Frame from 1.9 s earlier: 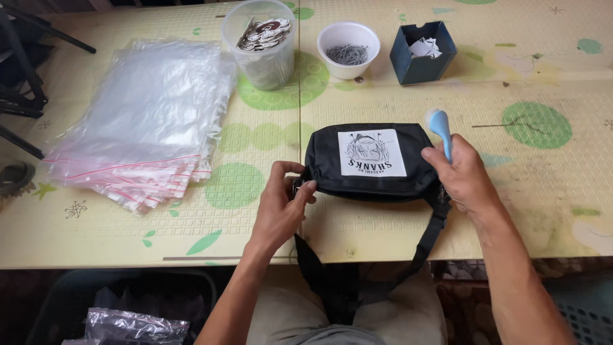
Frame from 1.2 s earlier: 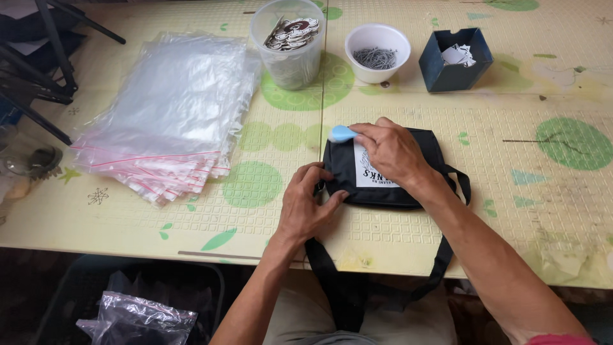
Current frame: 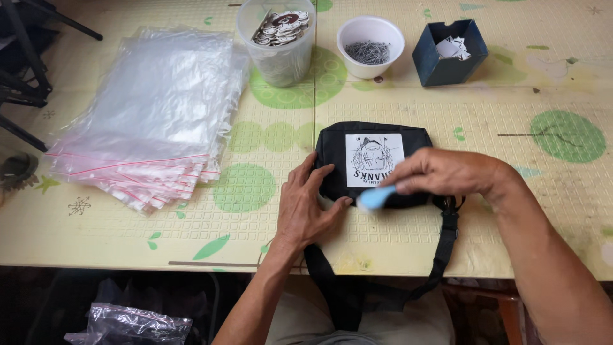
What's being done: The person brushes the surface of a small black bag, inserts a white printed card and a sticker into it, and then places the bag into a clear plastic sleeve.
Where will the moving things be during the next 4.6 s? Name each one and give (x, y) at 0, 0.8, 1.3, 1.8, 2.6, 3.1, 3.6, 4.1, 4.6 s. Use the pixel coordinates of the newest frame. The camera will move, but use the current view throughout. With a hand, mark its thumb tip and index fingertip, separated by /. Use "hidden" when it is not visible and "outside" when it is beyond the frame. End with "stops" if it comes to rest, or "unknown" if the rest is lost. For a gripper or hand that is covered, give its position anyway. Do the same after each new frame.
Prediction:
light blue brush: (387, 193) (429, 177) (443, 147) (429, 180) (491, 131) (332, 187) (524, 180) (412, 214) (337, 191)
left hand: (350, 200)/(332, 166) (349, 200)/(332, 167) (350, 200)/(333, 168) (352, 199)/(331, 167) (349, 197)/(330, 165) (333, 205)/(331, 166) (336, 204)/(330, 169) (341, 172)/(315, 178) (341, 171)/(336, 173)
right hand: (394, 189)/(376, 191) (440, 176)/(417, 178) (454, 151)/(440, 141) (444, 181)/(423, 178) (494, 142)/(489, 122) (345, 198)/(330, 177) (541, 201)/(527, 174) (426, 235)/(418, 208) (354, 208)/(341, 193)

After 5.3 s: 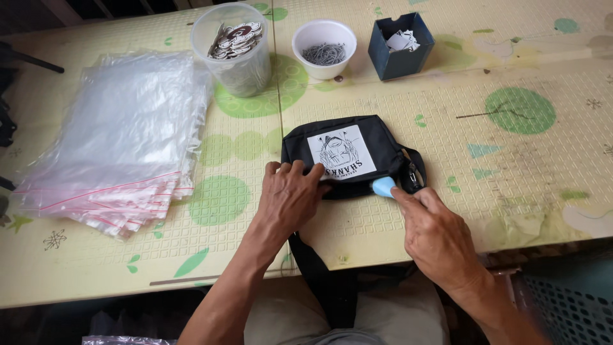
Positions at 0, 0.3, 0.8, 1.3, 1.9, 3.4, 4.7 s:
light blue brush: (390, 191) (393, 180) (374, 193) (353, 206) (371, 223) (485, 163) (485, 163)
left hand: (328, 186)/(317, 174) (317, 165)/(307, 173) (313, 169)/(312, 156) (322, 168)/(309, 172) (322, 173)/(308, 177) (322, 162)/(312, 169) (352, 177)/(345, 174)
right hand: (406, 211)/(396, 186) (409, 198)/(398, 182) (334, 203)/(317, 190) (368, 220)/(354, 198) (393, 239)/(379, 211) (313, 198)/(323, 201) (388, 158)/(385, 139)

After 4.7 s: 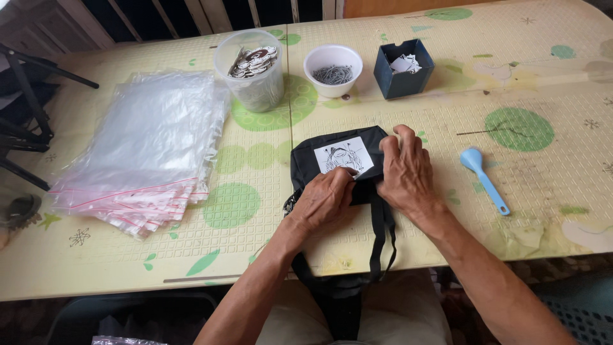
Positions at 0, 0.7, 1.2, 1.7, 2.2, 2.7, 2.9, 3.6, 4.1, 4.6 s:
left hand: (355, 185)/(349, 183) (373, 182)/(355, 166) (374, 179)/(356, 170) (362, 175)/(351, 167) (362, 178)/(356, 170) (355, 184)/(353, 172) (355, 181)/(353, 170) (349, 180)/(350, 170) (358, 184)/(352, 172) (352, 177)/(351, 170)
right hand: (390, 169)/(387, 151) (384, 173)/(388, 147) (387, 167)/(396, 144) (371, 179)/(376, 140) (385, 182)/(383, 145) (388, 169)/(393, 151) (393, 192)/(390, 153) (391, 190)/(393, 161) (393, 179)/(394, 158) (389, 178)/(395, 154)

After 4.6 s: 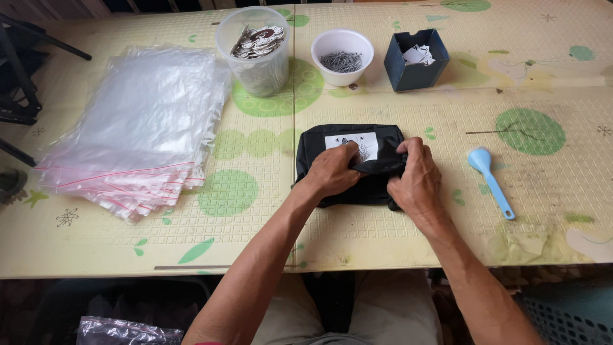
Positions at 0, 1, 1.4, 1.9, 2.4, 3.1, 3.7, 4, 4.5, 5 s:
left hand: (356, 173)/(355, 166) (381, 193)/(363, 165) (325, 176)/(328, 175) (303, 195)/(314, 182) (308, 190)/(313, 179) (346, 194)/(349, 178) (371, 195)/(372, 176) (374, 205)/(368, 204) (367, 206)/(367, 203) (383, 206)/(393, 203)
right hand: (394, 176)/(402, 151) (391, 185)/(399, 154) (398, 184)/(406, 156) (321, 194)/(325, 194) (316, 200)/(318, 191) (418, 177)/(423, 165) (402, 182)/(393, 164) (399, 183)/(396, 165) (393, 188)/(396, 168) (397, 189)/(396, 171)

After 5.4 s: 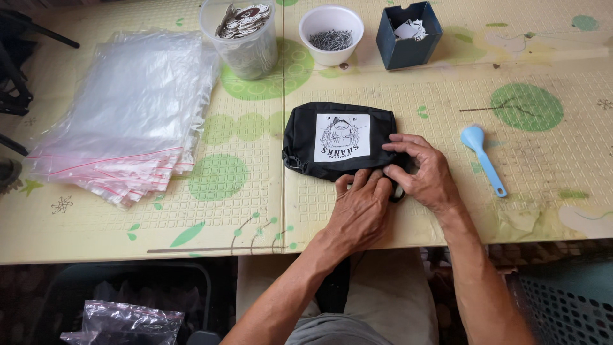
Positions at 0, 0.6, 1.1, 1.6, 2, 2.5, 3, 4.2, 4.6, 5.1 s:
left hand: (377, 207)/(382, 198) (380, 207)/(386, 196) (382, 202)/(380, 202) (368, 176)/(357, 153) (365, 166)/(362, 159) (358, 161)/(356, 161) (333, 163)/(342, 161) (334, 179)/(342, 174) (330, 177)/(329, 177) (333, 157)/(325, 143)
right hand: (387, 169)/(383, 147) (383, 166)/(387, 138) (388, 161)/(379, 142) (390, 163)/(381, 146) (380, 159)/(381, 145) (379, 165)/(389, 140) (354, 174)/(352, 175) (343, 181)/(344, 182) (396, 174)/(399, 174) (381, 147)/(377, 132)

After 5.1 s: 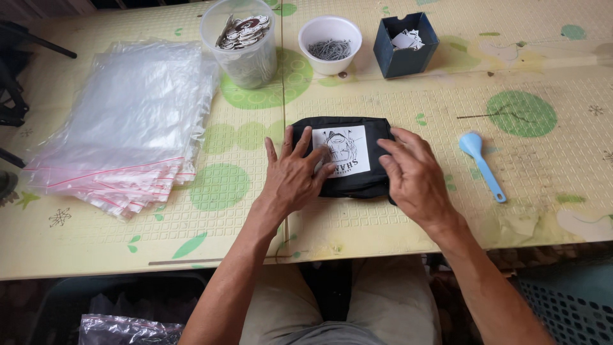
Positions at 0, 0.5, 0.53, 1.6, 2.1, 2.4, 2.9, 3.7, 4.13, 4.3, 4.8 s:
thin gray tag string: hidden hidden hidden hidden hidden hidden (333, 14) (342, 108) (336, 111) (334, 109) (333, 105)
left hand: (336, 165)/(327, 151) (328, 163)/(317, 136) (328, 163)/(316, 135) (367, 132)/(361, 112) (363, 130)/(355, 109) (362, 129)/(352, 112) (339, 98)/(336, 92) (337, 109)/(329, 97) (330, 98)/(319, 95) stops
right hand: (383, 155)/(379, 140) (357, 160)/(358, 137) (357, 160)/(358, 137) (375, 98)/(371, 90) (339, 29)/(341, 41) (340, 33)/(342, 43) (339, 13)/(342, 10) (342, 107)/(343, 106) (333, 116)/(337, 118) (331, 116)/(337, 118) (336, 105)/(335, 108)

